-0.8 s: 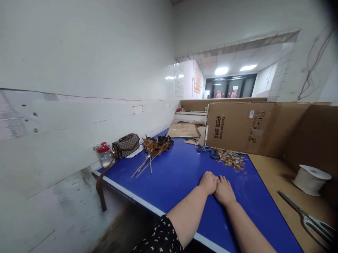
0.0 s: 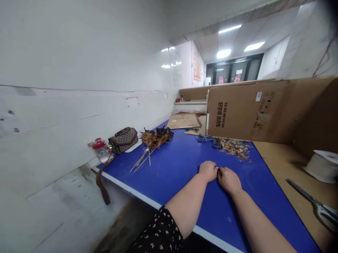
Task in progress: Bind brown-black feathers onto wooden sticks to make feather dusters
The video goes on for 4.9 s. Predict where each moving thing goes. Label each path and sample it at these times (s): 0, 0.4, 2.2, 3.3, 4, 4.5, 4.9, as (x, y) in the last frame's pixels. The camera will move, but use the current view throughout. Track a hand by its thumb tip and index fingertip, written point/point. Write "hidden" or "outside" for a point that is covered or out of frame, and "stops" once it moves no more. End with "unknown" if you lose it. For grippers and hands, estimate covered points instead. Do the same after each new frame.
left hand: (217, 168)/(217, 168) (217, 168)/(220, 166) (221, 169)/(222, 161) (216, 164)/(218, 166) (216, 164)/(218, 166) (217, 164)/(218, 166) (214, 163)/(218, 161)
right hand: (219, 171)/(220, 173) (221, 172)/(218, 169) (185, 148)/(185, 144) (220, 250)/(201, 221) (233, 171)/(239, 164) (232, 168)/(231, 158) (232, 169)/(234, 168)

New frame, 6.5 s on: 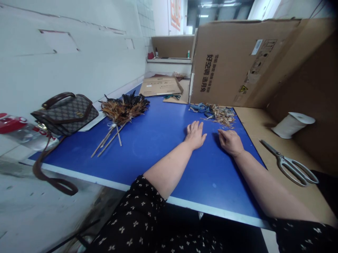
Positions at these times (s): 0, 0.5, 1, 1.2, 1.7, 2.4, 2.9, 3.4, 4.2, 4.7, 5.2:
brown feather bundle: hidden hidden (253, 148) (253, 148) (253, 148) (253, 148) (253, 148) (253, 148) (258, 147) (244, 145) (239, 148)
white cloth strip: hidden hidden (263, 164) (263, 164) (263, 164) (263, 164) (263, 164) (263, 164) (239, 149) (228, 141) (224, 146)
left hand: (205, 134)/(202, 123) (204, 135)/(203, 133) (204, 136)/(203, 133) (204, 135)/(203, 133) (204, 135)/(203, 133) (204, 135)/(203, 132) (204, 135)/(203, 132) (204, 136)/(203, 133) (204, 134)/(207, 132) (222, 140)/(220, 134) (231, 154)/(228, 148)

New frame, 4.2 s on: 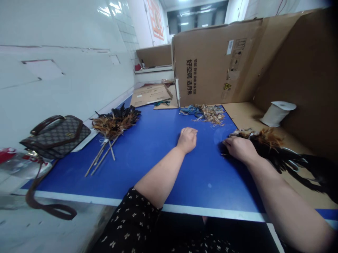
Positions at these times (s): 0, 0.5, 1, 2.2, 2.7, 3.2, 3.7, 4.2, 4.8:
brown feather bundle: (247, 140) (233, 140) (228, 143) (207, 141) (208, 147) (210, 150) (210, 150) (209, 142) (207, 131)
white cloth strip: (230, 144) (219, 139) (216, 143) (210, 141) (210, 142) (211, 140) (215, 143) (217, 137) (207, 134)
left hand: (195, 135)/(198, 133) (211, 138)/(209, 133) (222, 151)/(218, 145) (206, 136)/(204, 142) (216, 145)/(210, 145) (212, 140)/(209, 144) (214, 138)/(210, 145) (216, 144)/(207, 150) (210, 143)/(206, 138)
right hand: (223, 141)/(226, 145) (246, 124)/(242, 131) (234, 126)/(235, 133) (214, 141)/(214, 142) (209, 146)/(209, 142) (211, 143)/(212, 137) (214, 138)/(215, 140) (219, 133)/(220, 134) (215, 137)/(216, 136)

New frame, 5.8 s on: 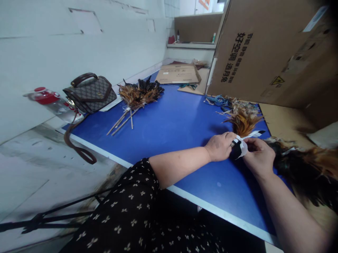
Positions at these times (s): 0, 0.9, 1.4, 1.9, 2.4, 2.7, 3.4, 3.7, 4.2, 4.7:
white cloth strip: (241, 144) (240, 141) (241, 142) (243, 142) (237, 145) (239, 143) (242, 142) (233, 142) (234, 137) (239, 139)
left hand: (230, 146)/(237, 139) (229, 141)/(231, 138) (233, 142)/(235, 143) (235, 146)/(237, 146) (242, 146)/(237, 142) (243, 142)/(240, 140) (239, 141)/(237, 138) (241, 142)/(233, 137) (237, 139)/(233, 134) (241, 142)/(237, 138)
right hand: (239, 143)/(242, 141) (243, 140)/(245, 141) (245, 139)/(245, 139) (249, 140)/(249, 140) (241, 143)/(243, 144) (246, 141)/(248, 141) (242, 139)/(245, 138) (237, 143)/(241, 142) (244, 138)/(248, 138) (249, 136)/(253, 138)

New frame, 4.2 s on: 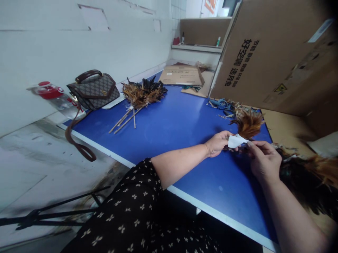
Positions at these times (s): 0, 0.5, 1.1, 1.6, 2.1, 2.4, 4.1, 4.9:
brown feather bundle: (246, 131) (246, 134) (239, 134) (242, 135) (241, 136) (240, 136) (214, 115) (222, 121)
white cloth strip: (237, 141) (242, 144) (235, 143) (236, 142) (233, 143) (245, 142) (267, 163) (248, 174)
left hand: (240, 144)/(235, 138) (244, 147)/(239, 143) (236, 142)/(232, 142) (238, 135)/(234, 143) unknown
right hand: (247, 143)/(251, 144) (252, 141)/(255, 144) (239, 148)/(244, 144) (235, 152)/(242, 142) (249, 142)/(252, 144) (257, 141)/(258, 143) (305, 145)/(304, 152) (247, 146)/(247, 145)

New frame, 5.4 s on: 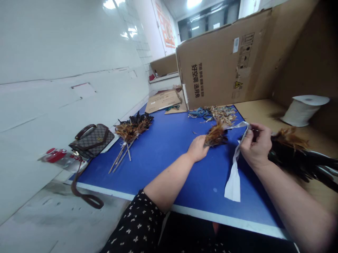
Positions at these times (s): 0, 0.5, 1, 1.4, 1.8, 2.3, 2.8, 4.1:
white cloth strip: (238, 150) (231, 166) (235, 174) (218, 151) (224, 161) (224, 160) (222, 163) (223, 155)
left hand: (211, 146)/(211, 139) (212, 140)/(218, 140) (199, 128)/(202, 130) (188, 123)/(197, 127) (215, 142)/(220, 148) (218, 142)/(218, 146) (215, 137)/(213, 146) (197, 127)/(202, 132)
right hand: (244, 133)/(250, 124) (220, 146)/(223, 136) (219, 152)/(216, 136) (221, 151)/(215, 144) (222, 146)/(219, 135) (222, 146)/(222, 147) (216, 148)/(218, 152) (214, 156)/(218, 160)

